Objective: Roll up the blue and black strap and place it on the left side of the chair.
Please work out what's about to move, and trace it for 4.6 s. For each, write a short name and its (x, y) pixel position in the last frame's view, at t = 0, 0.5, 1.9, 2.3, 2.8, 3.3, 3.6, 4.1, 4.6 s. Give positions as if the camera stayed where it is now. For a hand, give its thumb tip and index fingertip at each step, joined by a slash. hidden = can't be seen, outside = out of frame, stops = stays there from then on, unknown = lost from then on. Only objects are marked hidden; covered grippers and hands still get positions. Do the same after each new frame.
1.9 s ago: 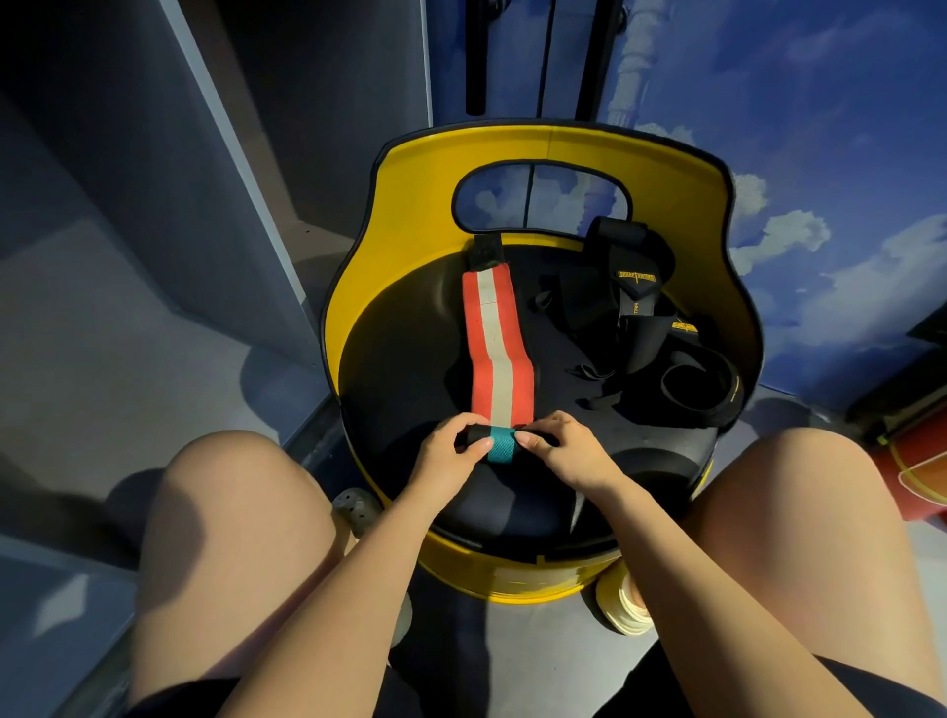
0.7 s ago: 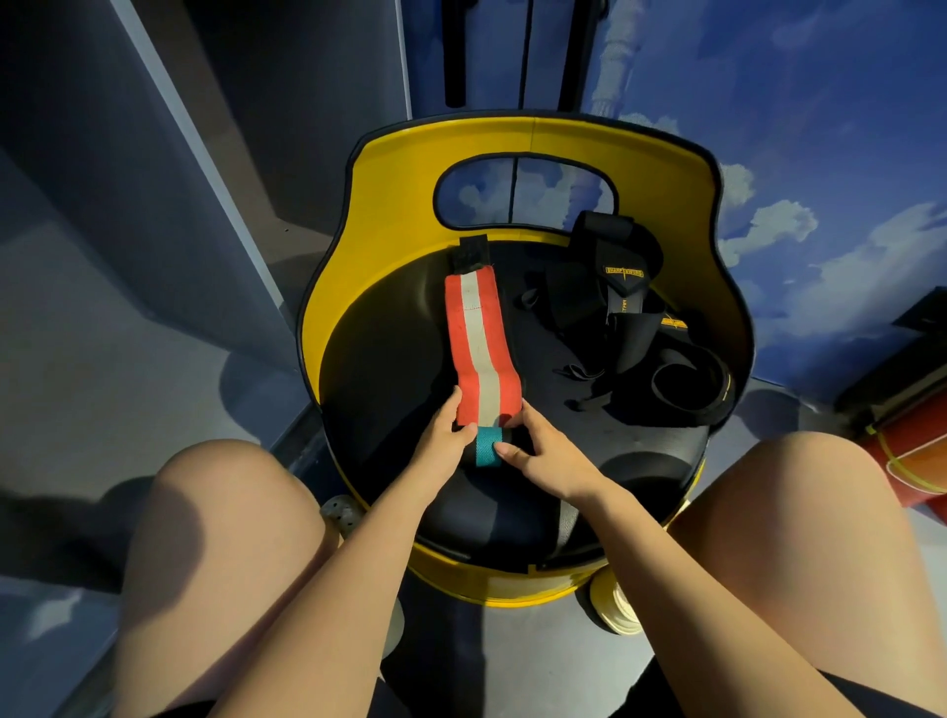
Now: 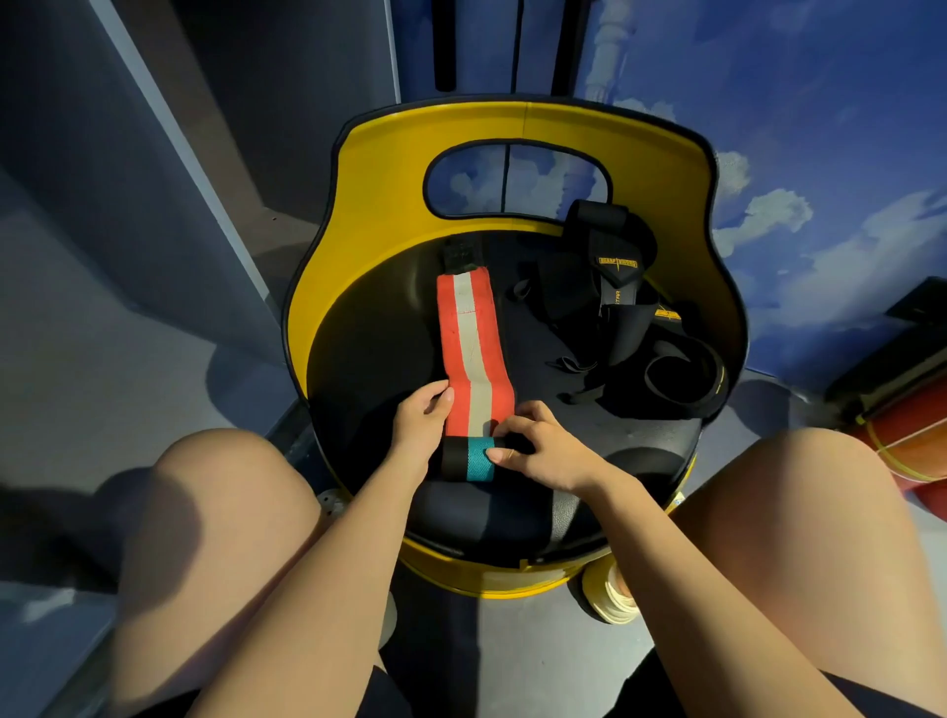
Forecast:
red, white and black strap with blue stripe: (475, 379) (476, 374) (478, 358) (482, 349) (481, 353) (483, 354) (490, 356) (485, 357) (479, 358)
left hand: (450, 390)/(447, 381) (451, 399)/(444, 381) (463, 392)/(466, 389) (474, 390)/(471, 379) (483, 405)/(475, 380) (483, 389)/(477, 371) (486, 382)/(473, 355) (482, 379)/(472, 354) (467, 365)/(467, 361)
right hand: (489, 452)/(492, 438) (488, 439)/(486, 432) (490, 414)/(480, 382) (496, 389)/(489, 379) (495, 392)/(488, 375) (497, 420)/(491, 370) (497, 409)/(496, 371) (498, 399)/(490, 371) (487, 386)/(492, 366)

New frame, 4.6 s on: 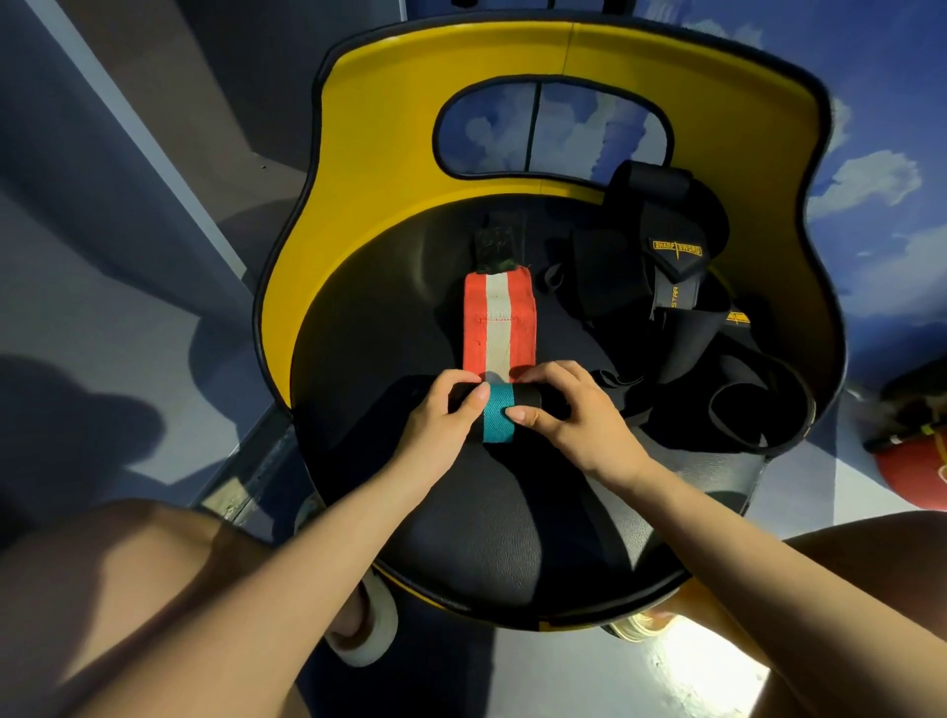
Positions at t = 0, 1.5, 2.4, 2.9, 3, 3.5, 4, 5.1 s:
red, white and black strap with blue stripe: (499, 373) (511, 381) (502, 399) (501, 399) (502, 399) (504, 390) (503, 381) (502, 403)
left hand: (483, 383)/(483, 373) (500, 438)/(499, 373) (472, 368)/(482, 348) (463, 374)/(471, 319) (462, 374)/(470, 321) (493, 369)/(501, 363) (500, 412)/(495, 351) (499, 443)/(495, 366)
right hand: (508, 411)/(514, 381) (513, 431)/(508, 389) (513, 461)/(501, 393) (509, 458)/(500, 389) (512, 456)/(502, 390) (509, 418)/(500, 378) (513, 379)/(518, 360) (520, 431)/(506, 370)

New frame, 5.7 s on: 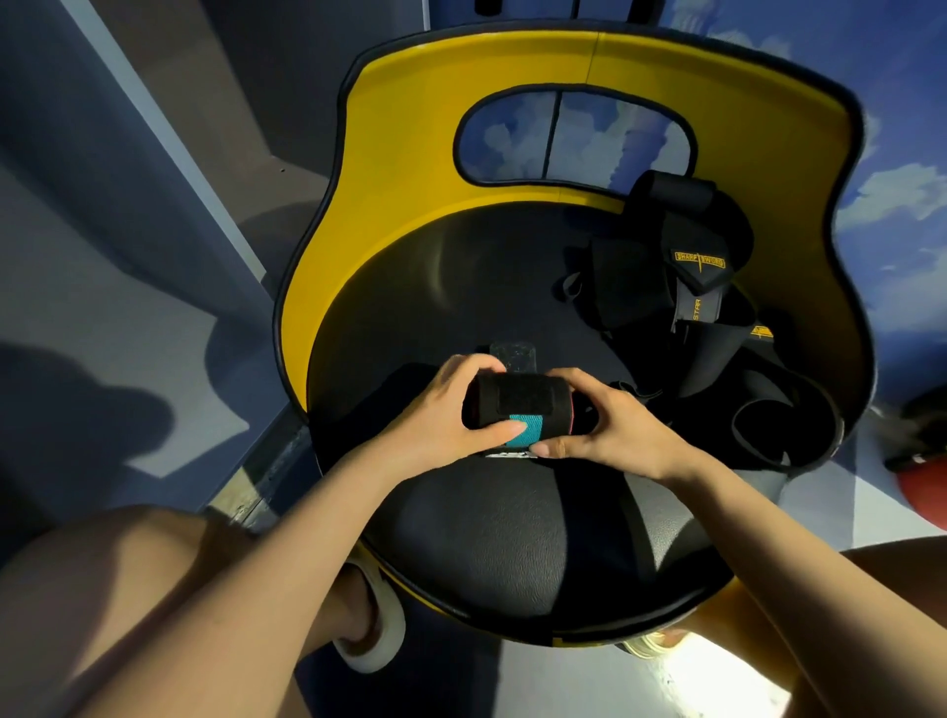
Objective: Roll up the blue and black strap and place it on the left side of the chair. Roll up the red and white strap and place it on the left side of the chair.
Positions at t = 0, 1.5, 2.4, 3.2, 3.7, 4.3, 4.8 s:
red, white and black strap with blue stripe: (522, 409) (525, 379) (521, 340) (430, 269) (375, 252) (360, 245) (365, 249)
left hand: (517, 426)/(507, 367) (519, 355)/(491, 352) (498, 346)/(489, 328) (422, 293)/(393, 243) (384, 274)/(352, 239) (376, 275)/(341, 251) (462, 281)/(430, 272)
right hand: (533, 451)/(532, 381) (523, 423)/(546, 347) (523, 358)/(516, 339) (435, 299)/(459, 264) (380, 282)/(389, 231) (370, 278)/(375, 226) (481, 328)/(480, 265)

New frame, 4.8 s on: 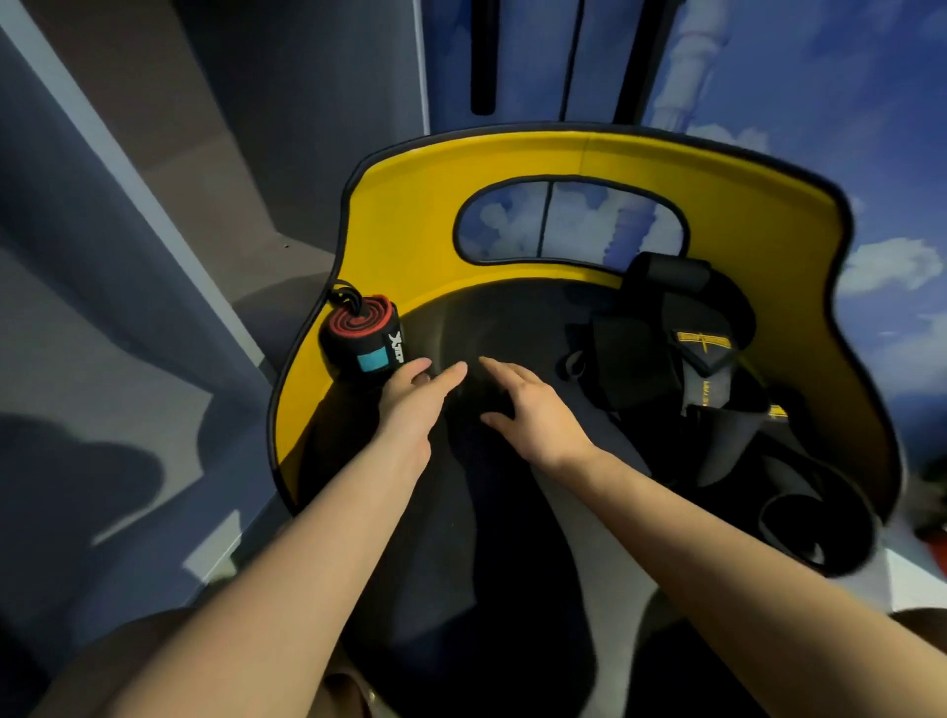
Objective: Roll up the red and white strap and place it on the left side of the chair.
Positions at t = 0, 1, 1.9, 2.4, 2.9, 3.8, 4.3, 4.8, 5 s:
black wrist strap with yellow logo: (700, 352) (685, 355) (664, 337) (584, 387) (562, 362) (565, 349) (594, 377) (565, 387) (553, 383)
left hand: (463, 368)/(430, 357) (683, 364)/(671, 341) (670, 343)/(679, 331) (559, 363)/(603, 359) (537, 379)/(531, 357) (508, 297)/(514, 288) (521, 355)/(522, 325) (536, 354)/(519, 369) (530, 346)/(507, 341)
right hand: (484, 414)/(481, 349) (692, 364)/(694, 332) (703, 367)/(699, 303) (642, 362)/(617, 340) (640, 347)/(625, 333) (575, 373)/(569, 313) (602, 314)/(563, 343) (582, 326)/(575, 332) (560, 318)/(547, 331)

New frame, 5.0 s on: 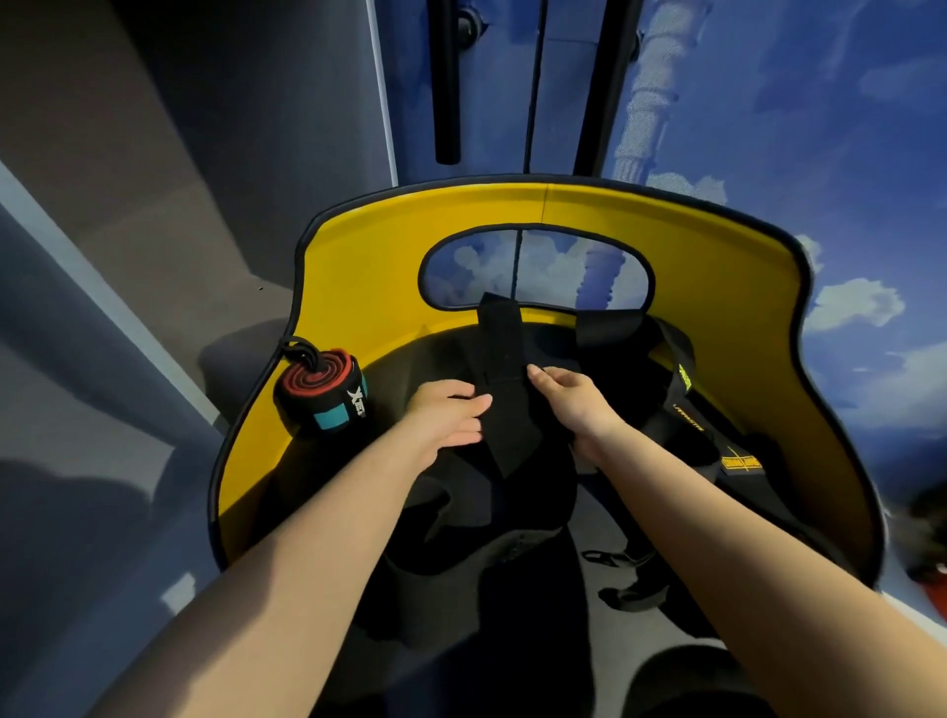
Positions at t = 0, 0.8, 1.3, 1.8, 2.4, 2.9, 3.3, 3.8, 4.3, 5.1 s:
black wrist strap with yellow logo: (522, 437) (478, 418) (471, 417) (496, 457) (503, 473) (514, 503) (515, 530) (515, 527) (513, 487) (513, 487)
second black wrist strap with yellow logo: (752, 491) (752, 491) (752, 491) (752, 491) (752, 491) (752, 491) (752, 491) (752, 491) (702, 486) (711, 487)
left hand: (496, 399)/(475, 392) (468, 351)/(453, 343) (461, 391)/(454, 401) (471, 455)/(469, 454) (475, 530)/(473, 528) (531, 611)/(506, 627) outside outside/(560, 713) (734, 534)/(722, 529) (721, 552)/(720, 518)
right hand: (527, 368)/(516, 381) (513, 350)/(517, 339) (519, 359)/(516, 356) (512, 432)/(533, 454) (511, 471)/(529, 472) (536, 602)/(563, 620) (550, 670)/(590, 711) (582, 655)/(610, 687) (764, 504)/(752, 490) (814, 481)/(798, 487)

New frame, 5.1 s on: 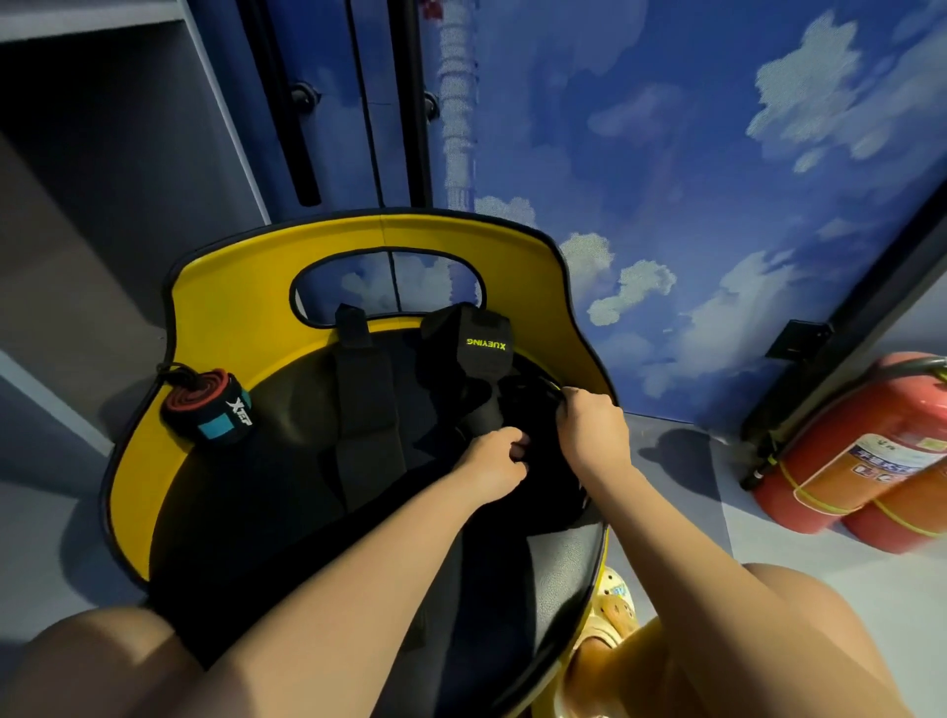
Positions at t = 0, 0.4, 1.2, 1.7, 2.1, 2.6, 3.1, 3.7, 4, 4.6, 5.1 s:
second black wrist strap with yellow logo: (553, 437) (566, 447) (533, 462) (548, 432) (490, 412) (433, 407) (403, 421) (399, 432) (399, 448) (390, 445) (387, 446)
left hand: (520, 467)/(526, 446) (526, 443)/(531, 426) (458, 442)/(479, 397) (497, 405)/(495, 395) (479, 400)/(479, 394) (375, 361)/(357, 359) (353, 343)/(341, 355) (344, 348)/(323, 341) (347, 352)/(329, 343) (349, 393)/(346, 408) (364, 451)/(355, 434)
right hand: (574, 404)/(569, 412) (595, 400)/(583, 404) (543, 414)/(537, 409) (540, 368)/(544, 387) (471, 335)/(473, 352) (390, 338)/(399, 335) (369, 343)/(381, 337) (371, 342)/(380, 343) (373, 374)/(393, 371) (383, 414)/(393, 415) (393, 375)/(406, 396)

